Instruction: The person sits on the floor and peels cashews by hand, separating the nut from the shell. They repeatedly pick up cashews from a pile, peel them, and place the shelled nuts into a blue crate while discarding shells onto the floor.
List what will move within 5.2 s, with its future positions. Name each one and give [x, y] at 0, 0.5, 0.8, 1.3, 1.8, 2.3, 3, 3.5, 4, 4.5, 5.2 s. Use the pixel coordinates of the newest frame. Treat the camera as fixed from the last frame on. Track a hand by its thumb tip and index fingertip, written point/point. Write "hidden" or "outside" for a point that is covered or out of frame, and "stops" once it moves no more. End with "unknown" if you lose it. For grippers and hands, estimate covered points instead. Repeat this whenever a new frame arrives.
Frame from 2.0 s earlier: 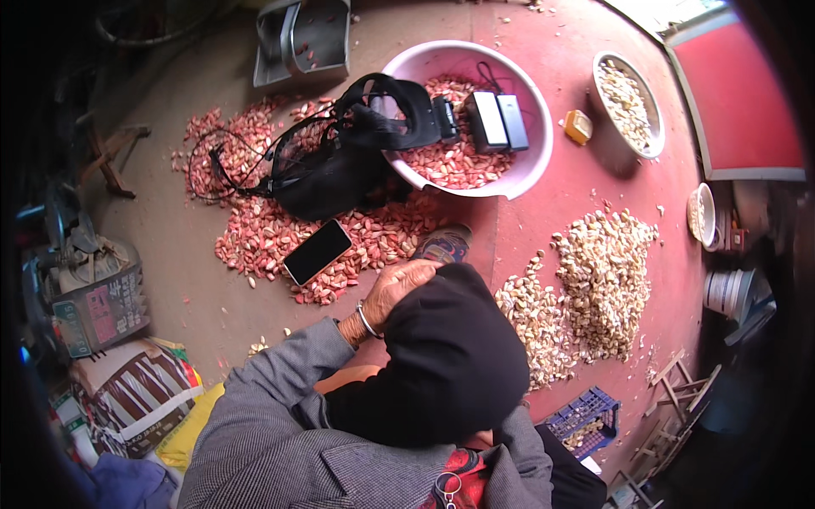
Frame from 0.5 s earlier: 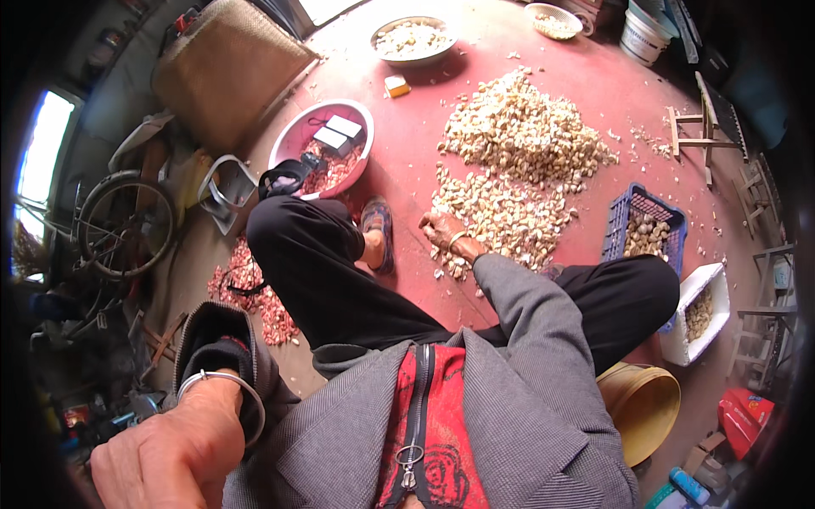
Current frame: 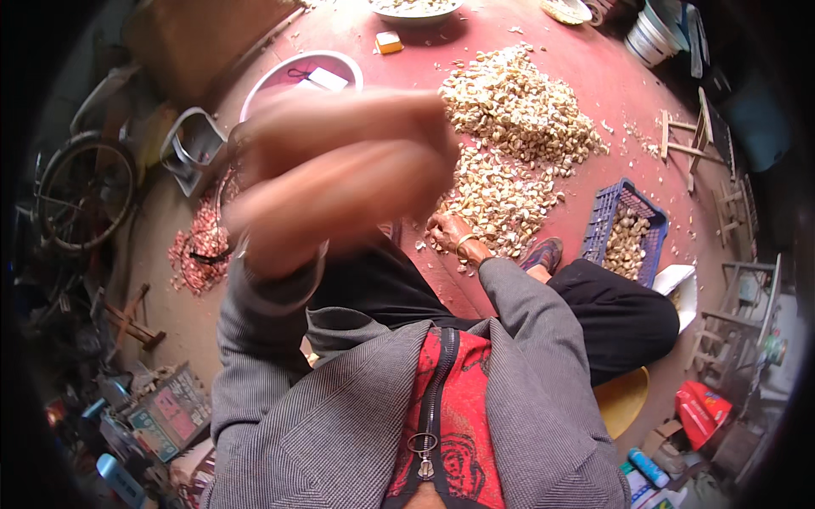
left hand: [389, 221]/[405, 224] [445, 74]/[449, 85] [404, 61]/[417, 69] [406, 55]/[421, 62] [430, 47]/[440, 59] [457, 45]/[468, 55] [443, 40]/[456, 51] [440, 34]/[449, 50] [439, 34]/[448, 47] [434, 27]/[451, 35] [437, 31]/[452, 36]
right hand: [434, 229]/[429, 229] [442, 195]/[438, 195] [439, 161]/[440, 158] [441, 175]/[443, 172] [470, 169]/[472, 168] [465, 159]/[463, 155] [495, 159]/[485, 150] [474, 144]/[463, 133] [462, 157]/[462, 153] [495, 150]/[488, 138] [513, 167]/[509, 163]

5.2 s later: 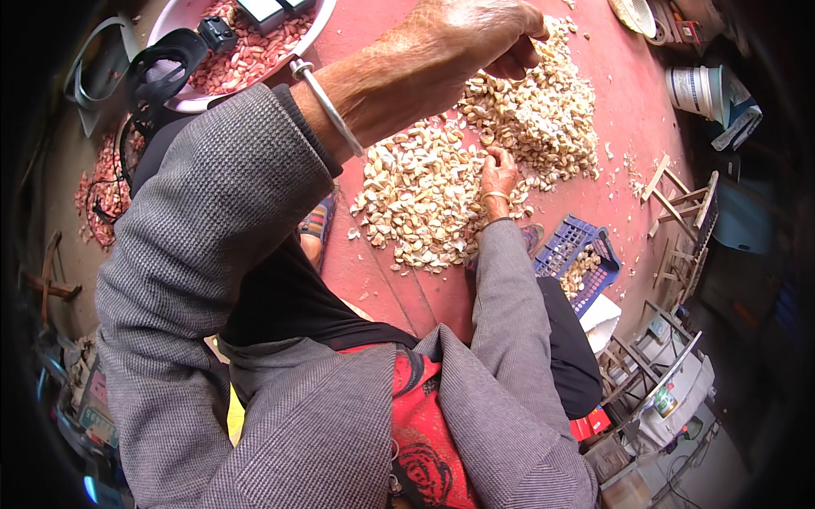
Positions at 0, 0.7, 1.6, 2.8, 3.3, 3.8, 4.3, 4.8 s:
pale garlic clove with loose skin: hidden hidden [522, 192] [517, 247] [515, 253] [514, 249] [508, 257] [497, 271]
left hand: [541, 17]/[552, 33] [542, 26]/[555, 39] [518, 178]/[519, 179] [522, 235]/[516, 236] [519, 250]/[520, 245] [512, 239]/[511, 238] [509, 258]/[505, 249] [501, 277]/[496, 269]
right hand: [491, 158]/[489, 152] [477, 137]/[491, 140] [523, 199]/[510, 198] [521, 258]/[507, 254] [525, 263]/[502, 271] [521, 262]/[508, 264] [508, 267]/[497, 271] [496, 280]/[488, 291]

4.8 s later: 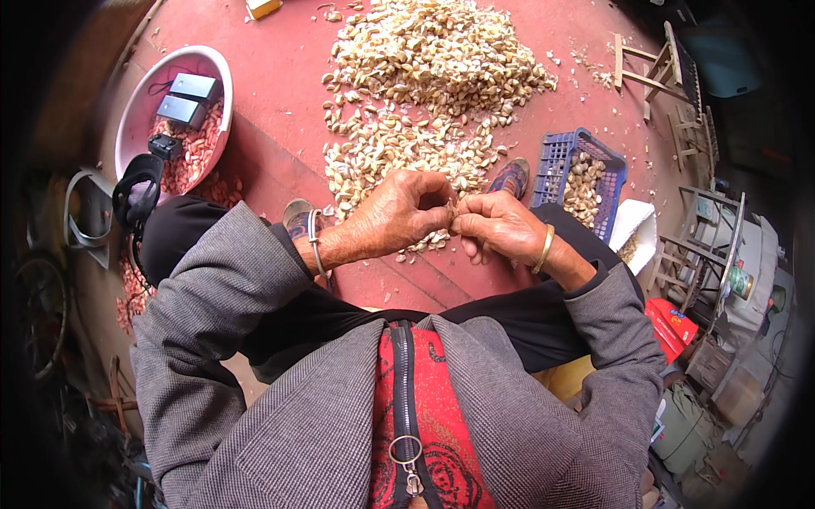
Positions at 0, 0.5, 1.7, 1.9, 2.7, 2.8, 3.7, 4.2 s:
left hand: [454, 216]/[450, 212] [440, 215]/[446, 211] [432, 196]/[432, 200] [422, 201]/[422, 204] [398, 236]/[404, 238] [397, 244]/[408, 246] [443, 226]/[426, 219] [445, 230]/[429, 226]
right hand: [456, 222]/[457, 236] [460, 208]/[464, 224] [462, 200]/[448, 205] [470, 198]/[447, 202] [457, 209]/[449, 196] [457, 211]/[450, 194] [447, 220]/[444, 210] [448, 223]/[450, 217]

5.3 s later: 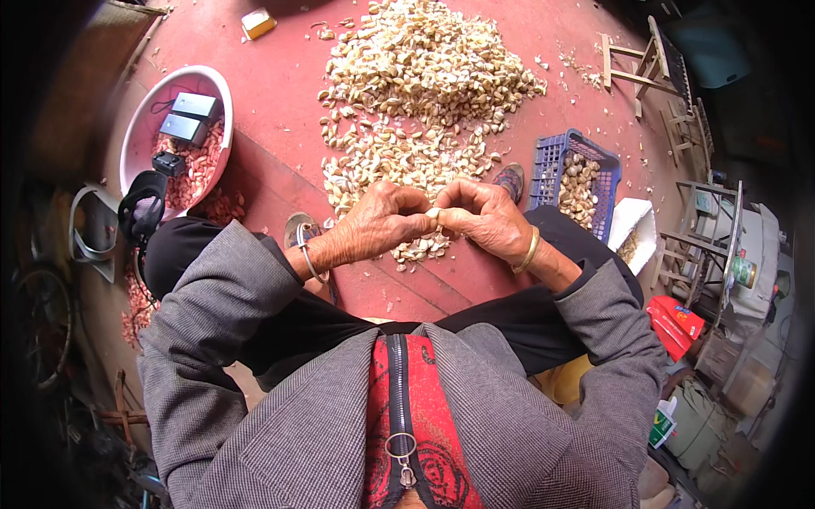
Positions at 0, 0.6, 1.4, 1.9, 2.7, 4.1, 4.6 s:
pale garlic clove with loose skin: [434, 214] [438, 213] [440, 230] [443, 228] hidden [612, 235] [544, 238]
left hand: [438, 222]/[425, 228] [446, 219]/[431, 233] [429, 222]/[442, 248] [436, 231]/[445, 245] [434, 136]/[437, 156] [421, 185]/[419, 197] [362, 77]/[390, 101]
right hand: [441, 220]/[437, 214] [444, 217]/[440, 211] [457, 231]/[444, 227] [459, 234]/[451, 225] [457, 210]/[453, 200] [618, 254]/[616, 225] [557, 250]/[552, 229]

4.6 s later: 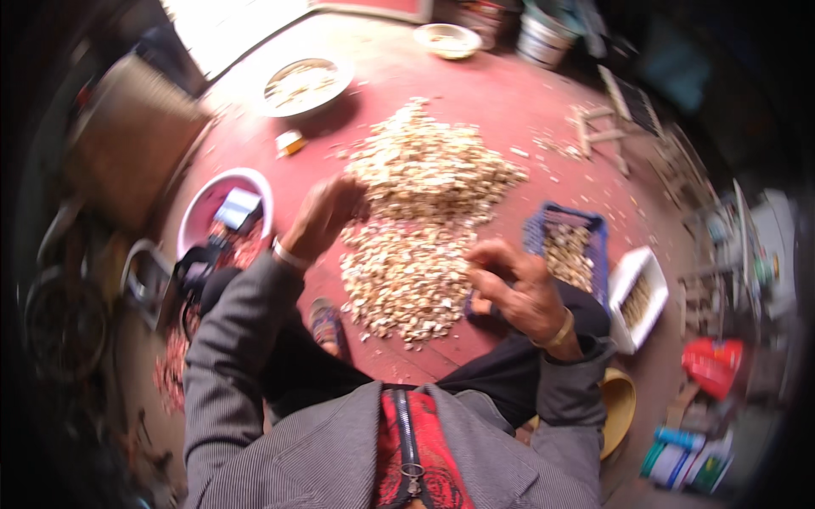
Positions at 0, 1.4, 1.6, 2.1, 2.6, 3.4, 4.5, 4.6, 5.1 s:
handful of pale garlic cloves: hidden hidden hidden hidden hidden [324, 440] [302, 358] [302, 350] hidden
left hand: [342, 181]/[363, 196] [276, 172]/[276, 177] [301, 153]/[315, 160] [330, 117]/[346, 128] [202, 344]/[210, 350] [321, 437]/[329, 437] [299, 357]/[310, 361] [297, 349]/[310, 353] [288, 328]/[300, 330]
right hand: [476, 273]/[471, 259] [326, 206]/[327, 212] [349, 233]/[351, 236] [446, 167]/[458, 176] [475, 172]/[483, 176] [447, 170]/[455, 173] [498, 191]/[499, 194] [504, 195]/[506, 198] [534, 214]/[534, 218]

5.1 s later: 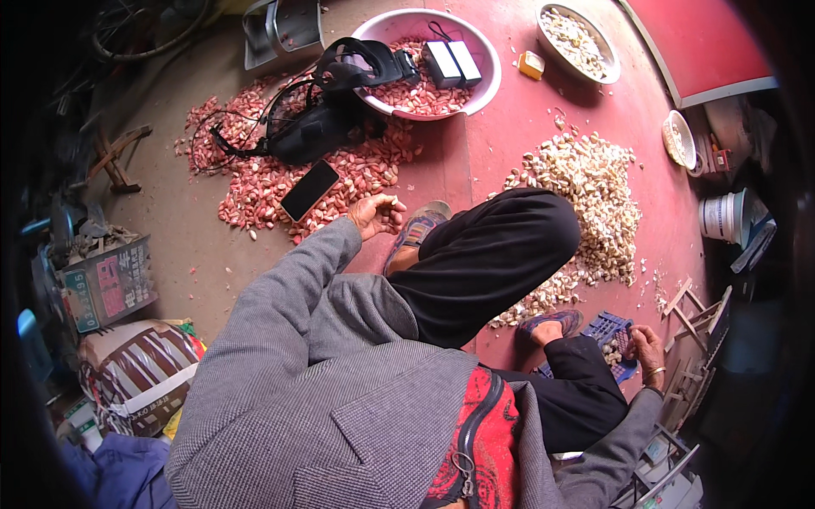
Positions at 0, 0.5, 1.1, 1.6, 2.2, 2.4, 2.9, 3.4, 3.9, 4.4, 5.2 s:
left hand: [391, 197]/[401, 209] [400, 207]/[405, 221] [389, 225]/[392, 233] [371, 233]/[373, 243] [345, 254]/[344, 259] [339, 266]/[337, 270] [308, 300]/[309, 305] [290, 272]/[295, 275] [271, 282]/[278, 286] [265, 265]/[270, 269] [263, 239]/[257, 242]
right hand: [636, 329]/[632, 330] [633, 331]/[628, 332] [633, 335]/[629, 335] [634, 326]/[631, 333] [635, 326]/[630, 327] [638, 318]/[632, 320] [637, 287]/[633, 290] [633, 259]/[630, 261] [635, 262]/[632, 265] [638, 277]/[635, 281] [645, 306]/[644, 308]

